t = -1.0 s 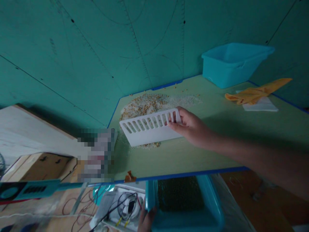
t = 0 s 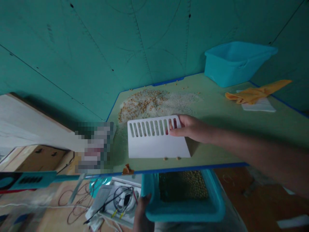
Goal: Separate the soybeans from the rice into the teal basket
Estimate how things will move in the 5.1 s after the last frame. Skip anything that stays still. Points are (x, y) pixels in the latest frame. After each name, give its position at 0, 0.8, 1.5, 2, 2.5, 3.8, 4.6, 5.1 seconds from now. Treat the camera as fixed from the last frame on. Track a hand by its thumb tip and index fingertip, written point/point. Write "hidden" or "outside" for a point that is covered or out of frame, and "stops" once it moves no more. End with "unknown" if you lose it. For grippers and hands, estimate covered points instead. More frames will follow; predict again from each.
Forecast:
white slotted plastic scraper: (157, 137) (165, 111) (162, 115) (157, 114) (153, 119) (152, 124) (153, 122) (153, 128)
teal basket with beans: (174, 193) (167, 189) (162, 189) (162, 189) (162, 188) (165, 188) stops
right hand: (169, 136)/(172, 131) (177, 105)/(178, 104) (175, 108)/(174, 107) (171, 105)/(168, 103) (168, 109)/(165, 109) (168, 126)/(164, 121) (169, 123)/(167, 123) (168, 129)/(166, 129)

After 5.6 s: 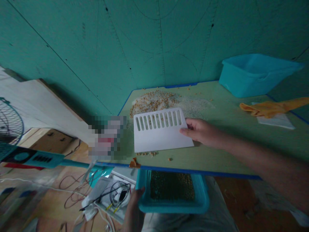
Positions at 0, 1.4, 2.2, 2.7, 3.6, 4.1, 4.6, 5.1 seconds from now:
white slotted plastic scraper: (162, 130) (162, 138) (162, 146) (174, 121) (170, 136) (169, 155) (173, 128) (172, 134)
teal basket with beans: (172, 189) (165, 186) (168, 187) (170, 188) stops
left hand: (144, 186)/(145, 180) (136, 184)/(134, 185) (138, 184)/(134, 186) (143, 185)/(141, 186) (142, 186)/(143, 185) (142, 186)/(144, 182) (143, 186)/(147, 180) (142, 186)/(146, 180)
right hand: (178, 132)/(175, 132) (178, 139)/(177, 137) (180, 146)/(180, 141) (190, 123)/(193, 123) (187, 134)/(188, 133) (190, 149)/(192, 147) (191, 130)/(192, 129) (191, 135)/(193, 133)

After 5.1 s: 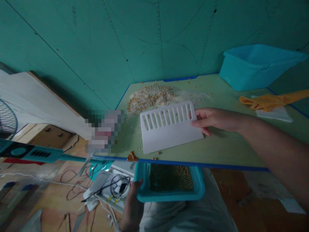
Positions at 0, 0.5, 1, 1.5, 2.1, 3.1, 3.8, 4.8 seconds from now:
white slotted plastic scraper: (170, 127) (171, 145) (185, 95) (173, 112) (169, 119) (167, 123) (166, 127) (167, 136)
right hand: (189, 128)/(190, 126) (192, 140)/(193, 137) (200, 102)/(199, 101) (191, 115)/(190, 115) (186, 121)/(187, 121) (184, 124)/(186, 124) (184, 127)/(185, 126) (187, 134)/(187, 132)

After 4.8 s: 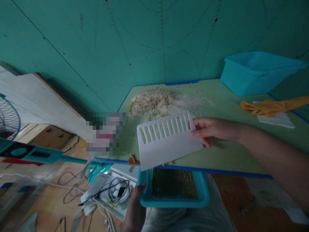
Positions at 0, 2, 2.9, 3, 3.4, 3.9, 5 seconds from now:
white slotted plastic scraper: (168, 140) (182, 102) (177, 106) (177, 106) (174, 108) (172, 114) (168, 125)
teal basket with beans: (174, 186) (180, 188) stops
left hand: (144, 182)/(143, 185) (149, 182)/(146, 172) unknown
right hand: (189, 138)/(189, 136) (196, 104)/(195, 106) (193, 108)/(189, 108) (191, 109)/(188, 109) (190, 112)/(185, 111) (187, 116)/(185, 116) (186, 125)/(186, 126)

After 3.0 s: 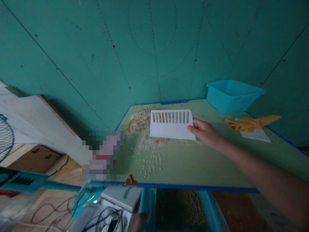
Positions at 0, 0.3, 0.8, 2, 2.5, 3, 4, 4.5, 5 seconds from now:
white slotted plastic scraper: (172, 124) (170, 126) (168, 132) (165, 143) (166, 142) (166, 146) (203, 139) (204, 162) (197, 151)
teal basket with beans: (181, 211) (181, 210) (180, 211) (182, 212) (181, 213) (181, 213) (175, 213) (171, 213) (171, 210)
right hand: (185, 128)/(182, 127) (184, 130)/(180, 129) (182, 134)/(180, 134) (181, 143)/(182, 143) (181, 142)/(181, 142) (181, 145)/(182, 145) (219, 144)/(217, 143) (221, 161)/(223, 165) (211, 158)/(213, 157)

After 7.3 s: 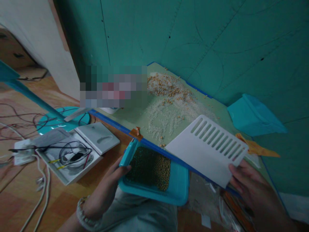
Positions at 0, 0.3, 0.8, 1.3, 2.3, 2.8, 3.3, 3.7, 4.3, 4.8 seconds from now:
white slotted plastic scraper: (210, 150) (207, 150) (212, 142) (209, 145) (208, 147) (207, 147) (211, 144) (206, 140) (203, 143) (206, 142)
teal basket with beans: (154, 172) (154, 172) (154, 172) (153, 171) (154, 171) (154, 172) (153, 172) (143, 163) (144, 163) (145, 165)
left hand: (130, 164)/(137, 156) (131, 164)/(137, 157) (131, 164)/(137, 154) (131, 164)/(137, 153) (130, 164)/(137, 155) (130, 163)/(136, 157) (131, 163)/(136, 155) (121, 158)/(126, 147) (122, 158)/(126, 146) (123, 159)/(128, 146)
right hand: (224, 164)/(221, 160) (222, 164)/(217, 159) (226, 160)/(222, 155) (222, 160)/(218, 156) (220, 160)/(217, 157) (219, 160)/(217, 157) (222, 160)/(221, 156) (219, 155)/(217, 152) (217, 159)/(211, 154) (218, 159)/(216, 155)

